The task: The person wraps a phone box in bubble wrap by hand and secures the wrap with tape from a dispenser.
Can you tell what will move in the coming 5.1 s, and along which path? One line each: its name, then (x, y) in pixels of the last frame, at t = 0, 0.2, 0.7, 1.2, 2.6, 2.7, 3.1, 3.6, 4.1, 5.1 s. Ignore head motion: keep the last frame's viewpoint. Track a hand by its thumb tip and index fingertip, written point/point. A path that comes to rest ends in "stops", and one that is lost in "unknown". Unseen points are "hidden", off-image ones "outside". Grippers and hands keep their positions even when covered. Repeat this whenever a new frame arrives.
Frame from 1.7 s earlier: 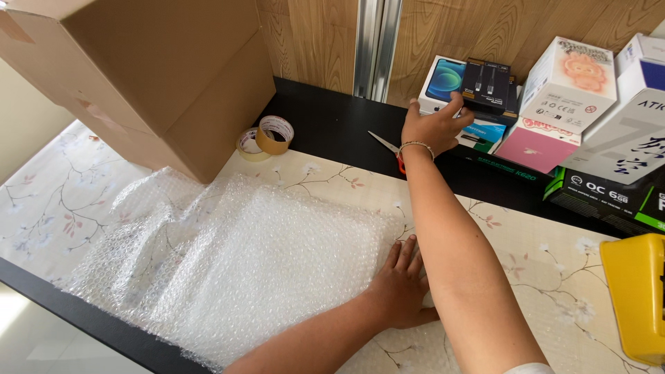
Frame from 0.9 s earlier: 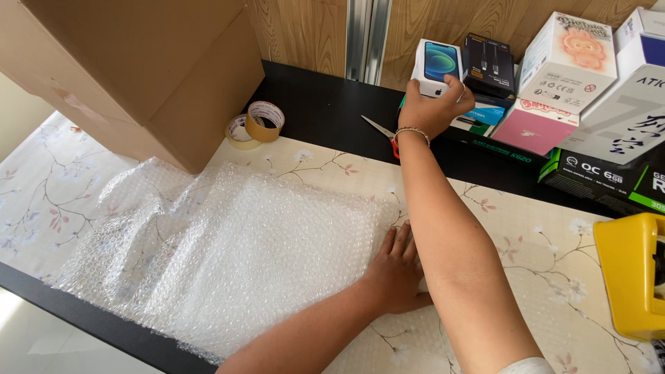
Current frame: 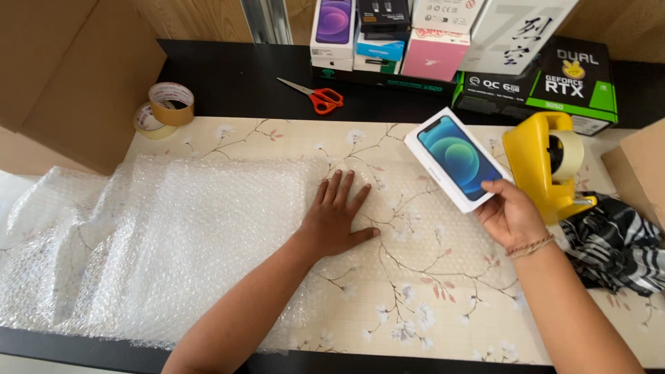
white phone box with blue-green phone picture: (456, 159) (459, 193) (456, 205) (438, 214) (434, 213) (434, 213) (430, 212) stops
small clear bubble wrap sheet: (405, 218) (405, 218) (405, 218) (405, 218) (409, 222) (410, 222) (411, 222) (414, 223) (419, 225) (420, 225)
left hand: (378, 236)/(368, 188) (381, 238)/(366, 185) (384, 240)/(368, 189) (384, 226)/(367, 189) (356, 208)/(351, 176) (356, 208)/(350, 177) (353, 206)/(347, 177) (350, 201)/(343, 176) (354, 204)/(353, 171) (367, 194)/(366, 168)
right hand: (483, 177)/(484, 166) (482, 211)/(482, 201) (486, 214)/(498, 217) (463, 234)/(471, 208) (462, 240)/(461, 219) (463, 239)/(463, 218) (480, 226)/(491, 208) (480, 227)/(491, 213) (492, 220)/(505, 193) (451, 232)/(454, 210)

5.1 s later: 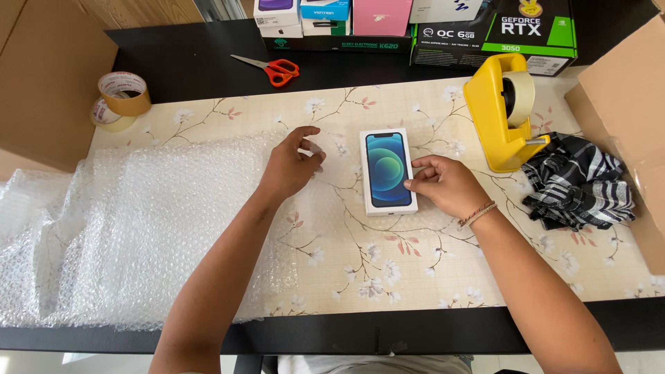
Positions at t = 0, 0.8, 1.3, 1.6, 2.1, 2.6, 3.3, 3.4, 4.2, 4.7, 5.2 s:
white phone box with blue-green phone picture: (388, 171) (385, 174) (384, 174) (384, 172) (391, 172) (396, 174) (408, 177) stops
small clear bubble wrap sheet: (374, 182) (367, 185) (380, 186) (380, 186) (380, 186) (380, 186) (380, 186) (380, 186) (398, 183) stops
left hand: (320, 157)/(318, 132) (325, 158)/(304, 128) (321, 168)/(300, 130) (361, 180)/(359, 157) (368, 185)/(361, 159) (372, 202)/(366, 165) (382, 191)/(381, 161) (381, 189)/(380, 159) (382, 179)/(383, 151) (387, 188)/(379, 163) (388, 189)/(379, 159)
right hand: (409, 186)/(413, 166) (375, 228)/(367, 138) (385, 199)/(409, 112) (394, 186)/(406, 148) (411, 185)/(416, 149) (421, 187)/(419, 152) (442, 179)/(439, 159) (445, 176)/(440, 168) (444, 188)/(435, 172) (447, 182)/(460, 157) (443, 179)/(457, 142)

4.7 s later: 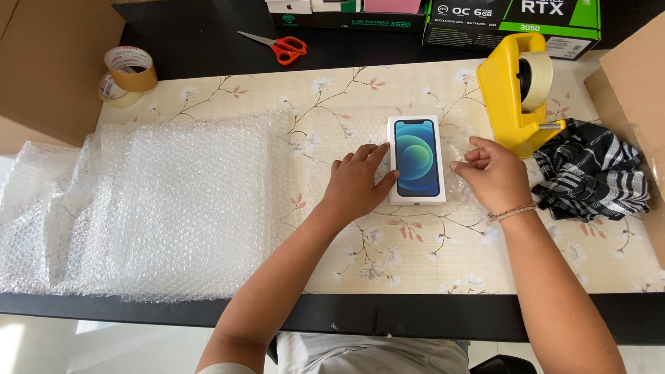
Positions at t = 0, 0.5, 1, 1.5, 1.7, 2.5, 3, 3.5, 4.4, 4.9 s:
white phone box with blue-green phone picture: (417, 159) (416, 160) (415, 161) (415, 161) (415, 161) (414, 160) (415, 160) (413, 161) (400, 167) (401, 168)
small clear bubble wrap sheet: (400, 166) (399, 167) (394, 168) (389, 169) (389, 169) (385, 170) (387, 169) (391, 167) (397, 169) (398, 167)
left hand: (392, 172)/(385, 147) (392, 173)/(385, 142) (375, 167)/(358, 141) (337, 162)/(314, 131) (327, 162)/(304, 128) (327, 167)/(307, 136) (325, 167)/(311, 131) (345, 151)/(328, 111) (374, 140)/(349, 129) (381, 147)/(379, 137)
right hand: (455, 168)/(470, 143) (450, 164)/(467, 126) (438, 165)/(444, 137) (442, 137)/(459, 103) (437, 137)/(450, 102) (426, 147)/(442, 118) (421, 153)/(441, 122) (418, 152)/(438, 123) (408, 156)/(420, 151) (412, 151)/(414, 151)

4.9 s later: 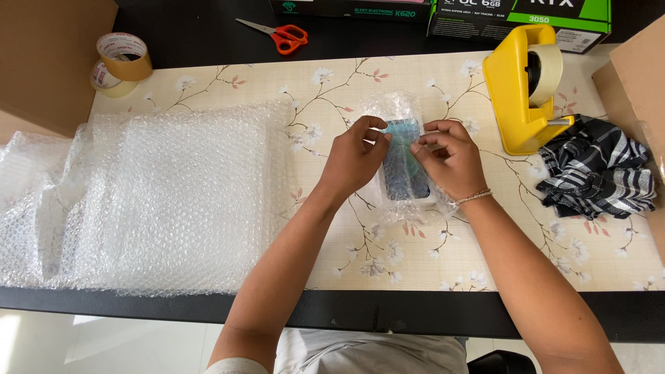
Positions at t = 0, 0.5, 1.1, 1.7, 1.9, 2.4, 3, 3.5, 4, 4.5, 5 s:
left hand: (386, 139)/(384, 128) (386, 139)/(388, 130) (391, 134)/(393, 132) (399, 147)/(396, 135) (400, 150)/(399, 134) (403, 164)/(408, 136) (399, 163)/(407, 136) (418, 172)/(408, 136) (405, 156)/(393, 122) (400, 158)/(372, 123) (412, 151)/(421, 118)
right hand: (417, 143)/(419, 144) (448, 127)/(442, 131) (449, 122)/(445, 128) (438, 122)/(435, 124) (438, 121)/(433, 118) (425, 118)/(433, 71) (436, 166)/(446, 111) (432, 151)/(443, 123) (434, 142)/(434, 140) (430, 144)/(432, 136) (431, 141)/(428, 142)

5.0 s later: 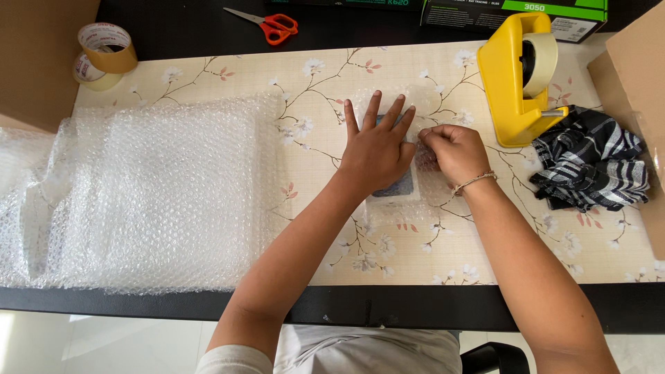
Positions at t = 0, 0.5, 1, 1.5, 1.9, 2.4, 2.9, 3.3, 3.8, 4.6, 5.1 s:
white phone box with blue-green phone picture: (393, 156) (391, 155) (387, 154) (402, 146) (393, 147) (381, 147) (379, 146) (387, 147) stops
small clear bubble wrap sheet: (401, 154) (399, 154) (397, 154) (407, 143) (395, 145) (381, 145) (379, 144) (387, 145) stops
left hand: (403, 145)/(413, 111) (399, 130)/(367, 91) (409, 148)/(374, 112) (424, 137)/(391, 108) (407, 134)/(392, 101) (385, 137)/(397, 114) (375, 148)/(381, 107) (364, 140)/(367, 115) (364, 136)/(372, 125) stops
right hand: (423, 134)/(421, 135) (420, 144)/(420, 137) (417, 145)/(419, 132) (421, 126)/(430, 116) (413, 128)/(430, 115) (395, 128)/(412, 117) (394, 137)/(409, 124) (394, 155)/(395, 137) (498, 98)/(510, 89) (545, 93)/(544, 101) (553, 91)/(549, 103)

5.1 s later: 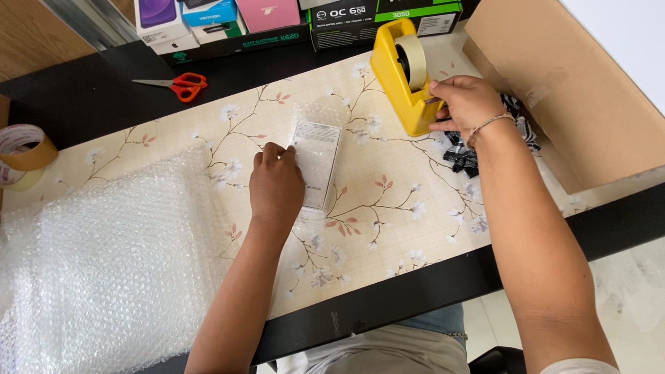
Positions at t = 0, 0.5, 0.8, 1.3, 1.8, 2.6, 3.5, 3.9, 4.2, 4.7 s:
strip of clear tape: hidden hidden hidden (432, 95) (432, 99) (438, 98) (282, 148) (285, 146) (290, 148) (289, 149)
left hand: (290, 167)/(290, 153) (290, 165)/(291, 153) (290, 164)/(290, 154) (301, 170)/(292, 158) (358, 196)/(288, 158) (367, 211)/(304, 160) (356, 214)/(303, 165) stops
right hand: (429, 83)/(432, 93) (433, 85)/(433, 93) (435, 88)/(435, 96) (435, 104)/(433, 105) (434, 104)/(436, 109) (438, 104)/(438, 108) (285, 147)/(281, 146) (289, 148)/(285, 141) (294, 149)/(294, 139) (296, 150)/(299, 144)

